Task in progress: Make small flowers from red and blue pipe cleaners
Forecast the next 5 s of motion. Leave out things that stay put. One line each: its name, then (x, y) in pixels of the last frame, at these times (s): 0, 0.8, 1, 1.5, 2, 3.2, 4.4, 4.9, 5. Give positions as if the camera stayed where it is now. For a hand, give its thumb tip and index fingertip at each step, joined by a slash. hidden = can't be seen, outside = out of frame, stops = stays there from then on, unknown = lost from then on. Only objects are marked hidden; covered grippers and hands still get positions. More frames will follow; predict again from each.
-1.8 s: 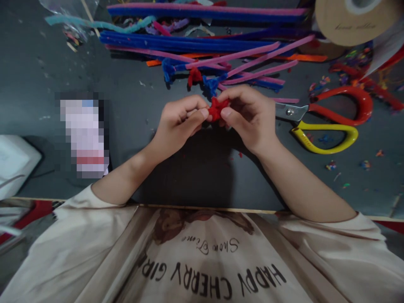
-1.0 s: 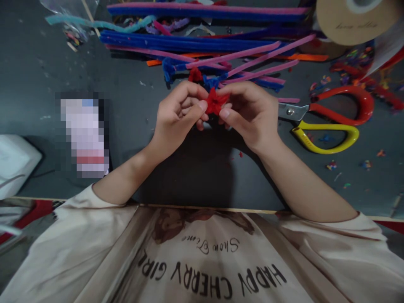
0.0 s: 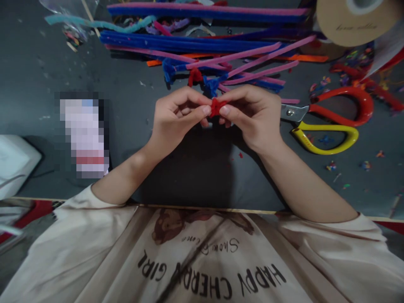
left hand: (211, 108)/(209, 107) (211, 107)/(209, 107) (211, 109)/(212, 108) (211, 108)/(210, 109) (206, 104)/(207, 97) (213, 112)/(211, 110) (212, 108)/(207, 107) (215, 108)/(210, 107) (217, 109)/(211, 106)
right hand: (218, 109)/(213, 104) (223, 102)/(223, 106) (222, 101)/(222, 111) (225, 103)/(220, 111) (217, 113)/(218, 96) (215, 114)/(217, 111) (216, 113)/(214, 108) (223, 103)/(218, 104) (223, 104)/(219, 104)

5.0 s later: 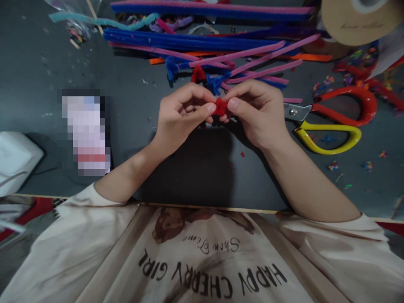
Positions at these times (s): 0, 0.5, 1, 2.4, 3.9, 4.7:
red pipe cleaner flower: (220, 107) (221, 110) (218, 107) (221, 118) (219, 124) (215, 126)
left hand: (220, 107)/(214, 105) (220, 112)/(218, 111) (216, 103)/(214, 103) (218, 111)/(213, 105) (210, 98)/(202, 123) (207, 100)/(201, 122)
right hand: (226, 102)/(222, 103) (224, 104)/(221, 106) (226, 103)/(222, 103) (218, 122)/(221, 116) (215, 126)/(218, 126) (214, 130)/(213, 128)

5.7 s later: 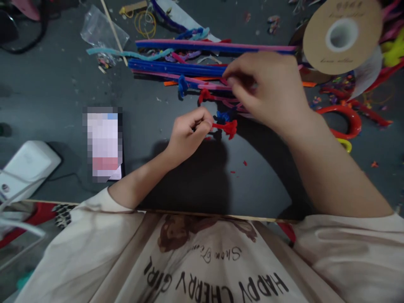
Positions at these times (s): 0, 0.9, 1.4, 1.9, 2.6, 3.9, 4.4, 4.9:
red pipe cleaner flower: (227, 128) (227, 128) (227, 133) (220, 129) (221, 130) (217, 114) (216, 125) (217, 119)
long pink pipe cleaner: (211, 83) (223, 69) (226, 77) (230, 87) (238, 78) stops
short pink pipe cleaner: (262, 112) (262, 112) (262, 112) (262, 112) (266, 112) (230, 115) (235, 127) hidden
left hand: (206, 123)/(206, 132) (208, 121)/(207, 134) (216, 126)/(218, 130) (210, 107)/(209, 98) (212, 126)/(220, 117) (217, 115)/(217, 107) (208, 119)/(220, 115) (221, 125)/(221, 119)
right hand: (228, 85)/(219, 83) (226, 77)/(220, 77) unknown

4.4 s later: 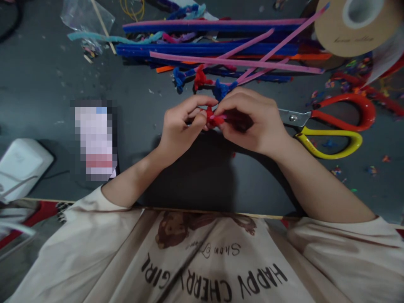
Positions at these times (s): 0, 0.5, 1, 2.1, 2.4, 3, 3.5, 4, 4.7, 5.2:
red pipe cleaner flower: (213, 119) (213, 112) (215, 113) (215, 111) (217, 114) (217, 122) (217, 121) (219, 122) (217, 109) (216, 113)
short pink pipe cleaner: (232, 120) hidden hidden (239, 149) (238, 163) (255, 61) (264, 61) (290, 103) (287, 112) (285, 117)
left hand: (203, 112)/(216, 107) (217, 118)/(218, 112) (217, 116)/(216, 118) (217, 114)/(212, 115) (216, 119)/(214, 119) (215, 120)/(213, 117) (218, 120)/(211, 115) (217, 122)/(213, 118) (214, 115)/(210, 115) (215, 116)/(209, 116)
right hand: (219, 122)/(215, 123) (219, 113)/(216, 116) (217, 113)/(216, 120) (221, 111)/(213, 111) (218, 120)/(215, 117) (215, 113)/(221, 126) (220, 120)/(212, 107) (218, 123)/(219, 122) (220, 113)/(221, 108) (217, 115)/(213, 112)

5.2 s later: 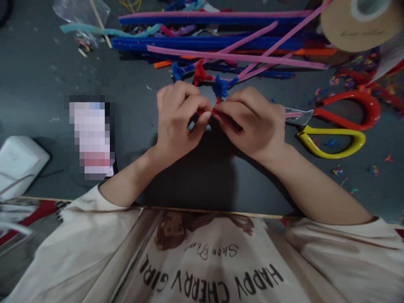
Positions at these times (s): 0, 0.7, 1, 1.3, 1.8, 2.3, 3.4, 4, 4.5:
red pipe cleaner flower: (215, 110) (216, 121) (213, 119) (215, 112) (219, 115) (213, 111) (213, 115) (220, 120) (213, 110)
short pink pipe cleaner: (288, 115) (243, 117) (228, 118) (231, 120) (236, 124) hidden (228, 118) (245, 137) hidden
right hand: (217, 113)/(213, 110) (217, 118)/(220, 125) (215, 118)/(214, 116) (215, 111)/(217, 118) (218, 106)/(228, 122) (222, 108)/(219, 114) (214, 121)/(212, 117) (216, 115)/(221, 124) (217, 107)/(219, 108)

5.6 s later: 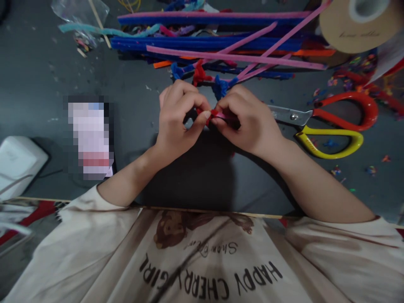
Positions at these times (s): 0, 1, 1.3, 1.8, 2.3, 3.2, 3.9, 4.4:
short pink pipe cleaner: (222, 119) (249, 144) hidden hidden hidden hidden (228, 115) (226, 115)
left hand: (218, 113)/(207, 114) (214, 121)/(211, 118) (218, 118)/(213, 110) (213, 108)/(205, 118) (215, 110)/(205, 120) (215, 112)/(200, 126) (214, 127)/(225, 89) (218, 129)/(228, 98)
right hand: (214, 120)/(212, 118) (214, 118)/(223, 122) (214, 114)/(219, 120) (220, 121)/(215, 124) (219, 118)/(212, 121) (214, 120)/(212, 128) (217, 113)/(222, 118) (219, 116)/(226, 123)

